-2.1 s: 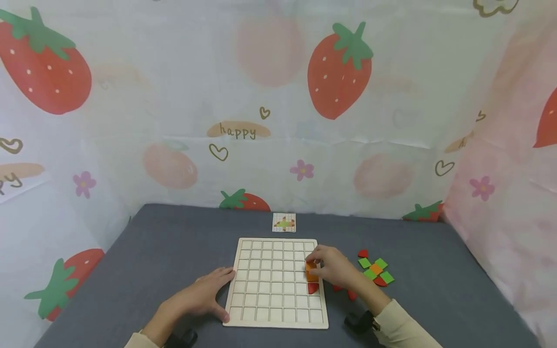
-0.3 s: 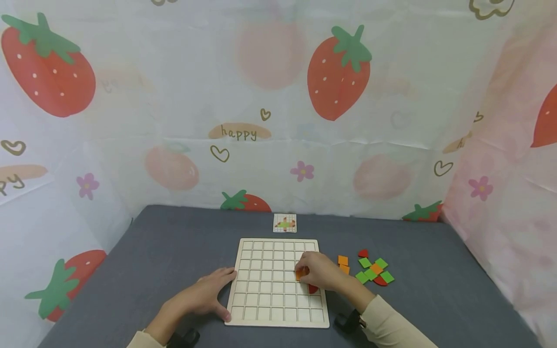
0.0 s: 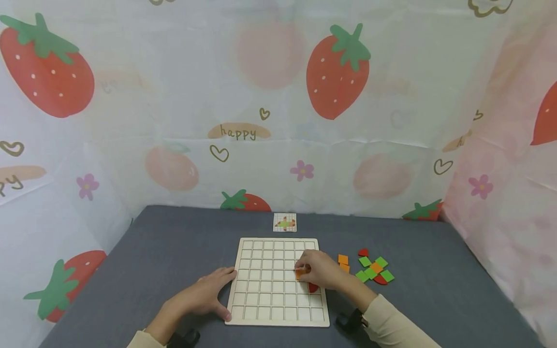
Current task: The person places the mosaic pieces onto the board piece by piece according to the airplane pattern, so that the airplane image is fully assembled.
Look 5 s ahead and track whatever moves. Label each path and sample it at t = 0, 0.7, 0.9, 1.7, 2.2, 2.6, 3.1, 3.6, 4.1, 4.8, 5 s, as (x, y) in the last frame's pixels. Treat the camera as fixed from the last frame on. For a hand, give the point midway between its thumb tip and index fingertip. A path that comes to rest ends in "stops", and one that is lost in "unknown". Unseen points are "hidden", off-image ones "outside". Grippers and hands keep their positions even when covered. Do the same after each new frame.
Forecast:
orange square tile: (343, 259) hidden hidden (342, 258) (341, 256) (341, 256) (342, 252) (340, 250) (337, 251) (330, 254) (325, 256)
right hand: (292, 267) (309, 255) (315, 253) (328, 252) (330, 254) (330, 255) (329, 252) (327, 248) (323, 249) (317, 251) (314, 253)

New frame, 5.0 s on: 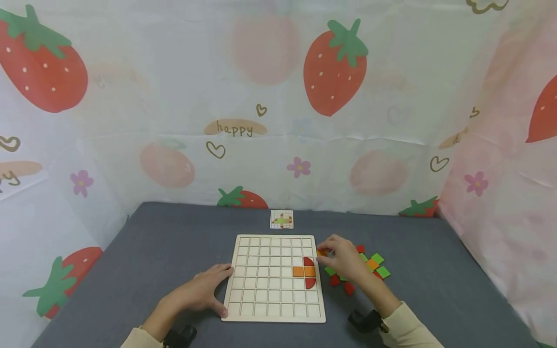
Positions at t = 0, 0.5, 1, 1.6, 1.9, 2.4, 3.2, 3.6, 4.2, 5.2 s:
orange square tile: (322, 253) (312, 261) (305, 270) (300, 277) (300, 277) (299, 280) stops
right hand: (311, 250) (301, 259) (293, 268) (289, 274) (289, 275) (288, 278) (291, 275) (316, 262) (352, 258) (368, 268)

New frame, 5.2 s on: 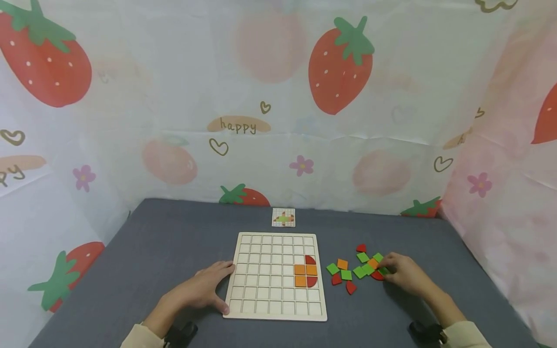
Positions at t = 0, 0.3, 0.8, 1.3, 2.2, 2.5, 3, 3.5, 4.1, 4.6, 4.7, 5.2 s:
green square tile: (385, 271) (385, 273) (385, 274) (388, 273) (363, 263) (352, 262) (341, 263) (327, 262) (307, 261) (300, 265) (297, 266) (290, 266)
right hand: (370, 268) (370, 269) (370, 271) (373, 269) (352, 259) (341, 257) (330, 258) (318, 257) (299, 256) (291, 260) (289, 261) (282, 263)

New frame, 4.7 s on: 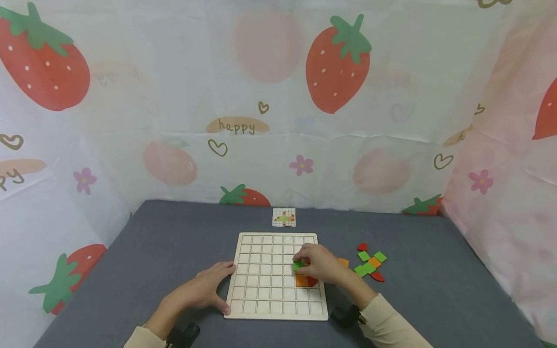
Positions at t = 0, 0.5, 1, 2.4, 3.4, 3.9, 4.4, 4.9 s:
right hand: (290, 261) (282, 262) (281, 263) (339, 239) (367, 253) stops

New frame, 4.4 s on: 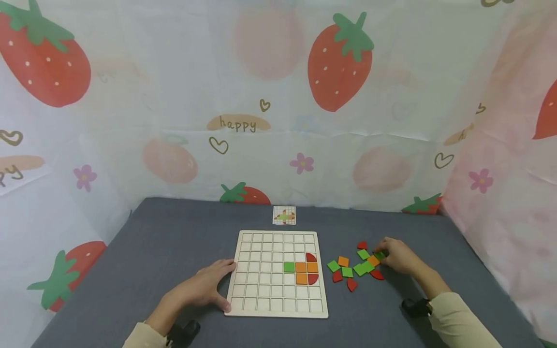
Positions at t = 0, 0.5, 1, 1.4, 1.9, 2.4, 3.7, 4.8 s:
green square tile: (380, 255) (383, 255) (366, 254) (344, 261) (317, 268) (298, 272) (289, 277) (289, 278)
right hand: (367, 253) (368, 252) (354, 252) (334, 256) (307, 263) (289, 267) (283, 271) (325, 250)

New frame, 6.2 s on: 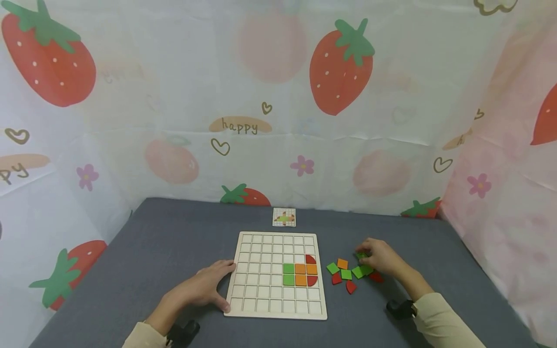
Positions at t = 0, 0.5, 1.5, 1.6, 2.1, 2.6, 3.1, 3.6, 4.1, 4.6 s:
green square tile: (361, 255) (361, 256) (362, 256) (362, 256) (362, 256) (359, 256) (343, 254) (323, 255) (307, 256) (293, 257)
right hand: (348, 252) (350, 253) (349, 254) (349, 254) (349, 254) (346, 251) (332, 250) (313, 251) (297, 254) (284, 255)

